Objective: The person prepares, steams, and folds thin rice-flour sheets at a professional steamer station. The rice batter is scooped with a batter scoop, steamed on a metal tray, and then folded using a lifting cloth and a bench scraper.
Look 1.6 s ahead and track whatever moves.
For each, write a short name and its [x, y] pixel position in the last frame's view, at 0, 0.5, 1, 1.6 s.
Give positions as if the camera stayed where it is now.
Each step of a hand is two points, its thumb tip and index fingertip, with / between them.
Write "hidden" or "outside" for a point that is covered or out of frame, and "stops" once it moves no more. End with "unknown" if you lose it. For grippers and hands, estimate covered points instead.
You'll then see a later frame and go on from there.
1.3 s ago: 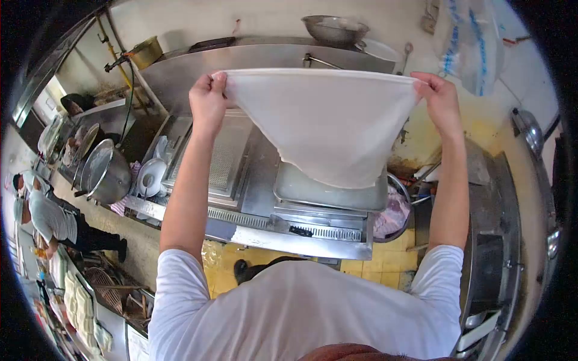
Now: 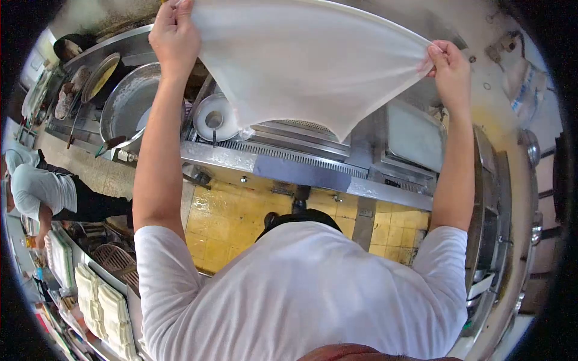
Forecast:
white steaming cloth: [303, 68] [305, 106] [301, 124] [305, 107]
left hand: outside [232, 68]/[231, 67] [260, 89]/[257, 90] [271, 61]/[268, 61]
right hand: [431, 45]/[427, 45] [377, 102]/[376, 103] [348, 113]/[352, 114] [351, 86]/[354, 88]

